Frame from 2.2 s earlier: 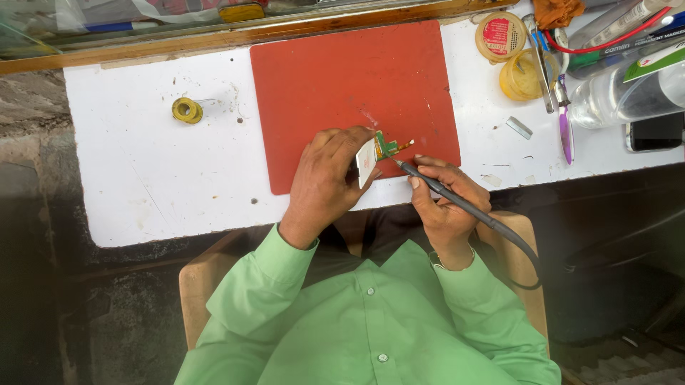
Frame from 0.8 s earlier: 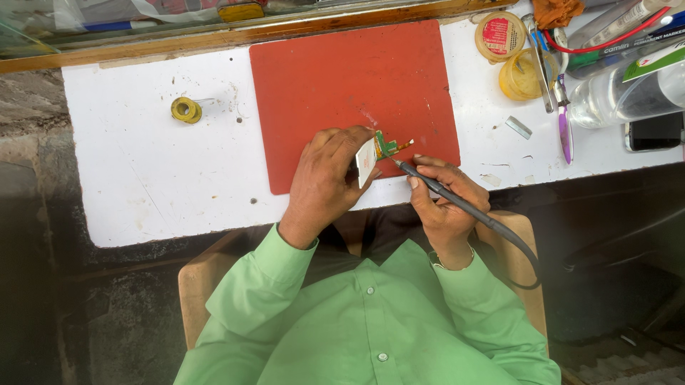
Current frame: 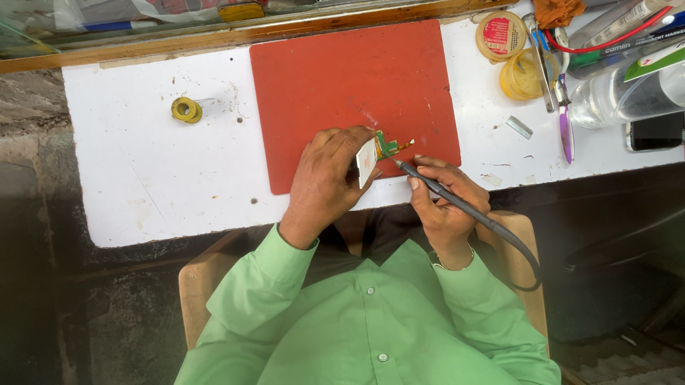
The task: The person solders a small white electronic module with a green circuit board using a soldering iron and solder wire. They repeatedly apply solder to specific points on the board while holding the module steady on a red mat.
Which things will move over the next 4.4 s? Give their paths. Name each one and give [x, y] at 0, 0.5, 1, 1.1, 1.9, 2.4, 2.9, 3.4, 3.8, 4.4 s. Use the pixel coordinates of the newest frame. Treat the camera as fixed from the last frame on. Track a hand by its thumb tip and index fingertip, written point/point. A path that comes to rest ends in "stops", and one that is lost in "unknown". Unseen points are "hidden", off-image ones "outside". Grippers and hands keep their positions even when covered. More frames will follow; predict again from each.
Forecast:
white electronic module with green circuit board: [371, 156] [372, 156] [371, 156] [371, 156] [371, 154] [369, 148] [366, 146] [359, 147] [383, 146] [383, 146]
black soldering iron: [444, 191] [444, 192] [443, 192] [444, 192] [471, 176] [591, 104] [596, 104] [523, 106] [504, 108] [487, 130]
yellow solder wire spool: [186, 110] [186, 110] [186, 110] [186, 110] [186, 110] [186, 110] [186, 110] [186, 110] [186, 110] [248, 123]
left hand: [379, 171]/[372, 132] [379, 171]/[372, 131] [378, 171]/[372, 131] [379, 172]/[372, 131] [378, 172]/[370, 130] [374, 169]/[363, 118] [380, 167]/[368, 122] [358, 144]/[346, 121] [250, 113]/[225, 93] [265, 120]/[258, 101]
right hand: [415, 177]/[421, 167] [416, 177]/[421, 167] [415, 176]/[421, 166] [415, 176]/[422, 166] [448, 161]/[457, 155] [561, 86]/[574, 80] [566, 88]/[576, 82] [509, 85]/[498, 94] [497, 89]/[485, 100] [477, 111]/[469, 121]

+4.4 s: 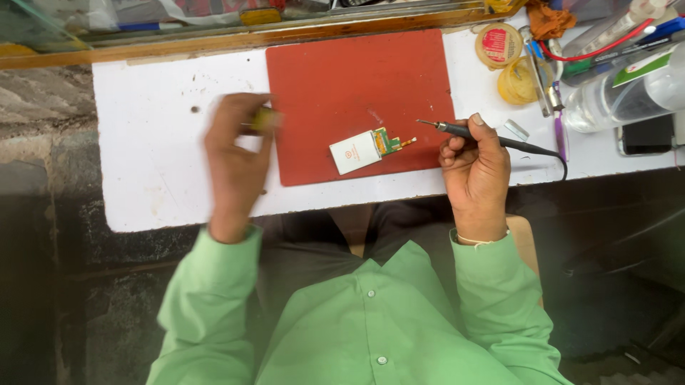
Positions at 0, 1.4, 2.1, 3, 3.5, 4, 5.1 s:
black soldering iron: [487, 137] [473, 152] stops
yellow solder wire spool: [260, 121] [368, 147] stops
left hand: [276, 120]/[270, 102] [387, 144]/[386, 135] stops
right hand: [477, 119]/[469, 128] [466, 133]/[454, 141] stops

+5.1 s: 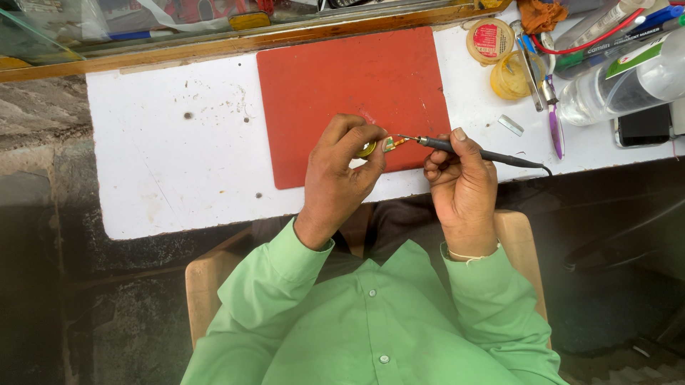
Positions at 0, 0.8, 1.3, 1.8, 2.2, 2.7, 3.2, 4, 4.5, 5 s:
white electronic module with green circuit board: [383, 147] [383, 147] [383, 147] [383, 147] [383, 147] [383, 147] [383, 147] [383, 147] [359, 149] [362, 149]
black soldering iron: [471, 151] [470, 152] [471, 152] [497, 118] [494, 148] [518, 142] [566, 118] [597, 133] [514, 141] [498, 155]
yellow solder wire spool: [365, 148] [366, 148] [363, 147] [219, 121] [202, 128] stops
left hand: [384, 143]/[382, 135] [385, 143]/[381, 135] [380, 142]/[377, 132] [242, 114]/[233, 109] [225, 128]/[215, 119] [236, 128]/[222, 118] [310, 150]/[299, 135] [312, 150]/[301, 136] [357, 168]/[345, 137] [367, 174]/[357, 133]
right hand: [462, 133]/[452, 141] [462, 133]/[452, 140] [464, 134]/[453, 139] [461, 100]/[466, 91] [464, 129]/[474, 117] [527, 122]/[512, 129] [539, 97]/[547, 90] [599, 112]/[580, 122] [528, 121]/[515, 138] [497, 134]/[479, 135]

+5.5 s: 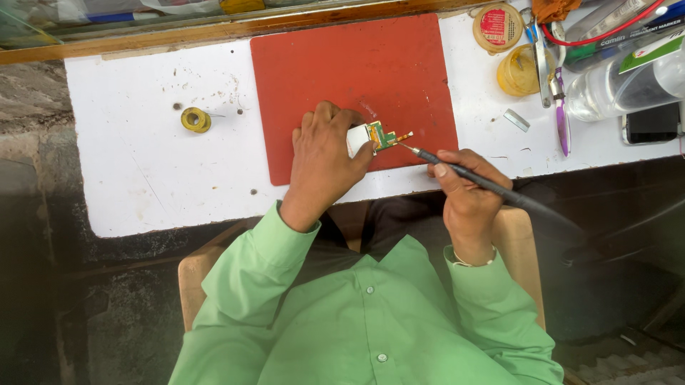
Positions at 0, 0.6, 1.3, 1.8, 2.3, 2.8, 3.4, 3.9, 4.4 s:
black soldering iron: [473, 178] [453, 191] [447, 192] stops
right hand: [440, 165]/[444, 152] [416, 171]/[423, 162] [411, 171]/[418, 161] stops

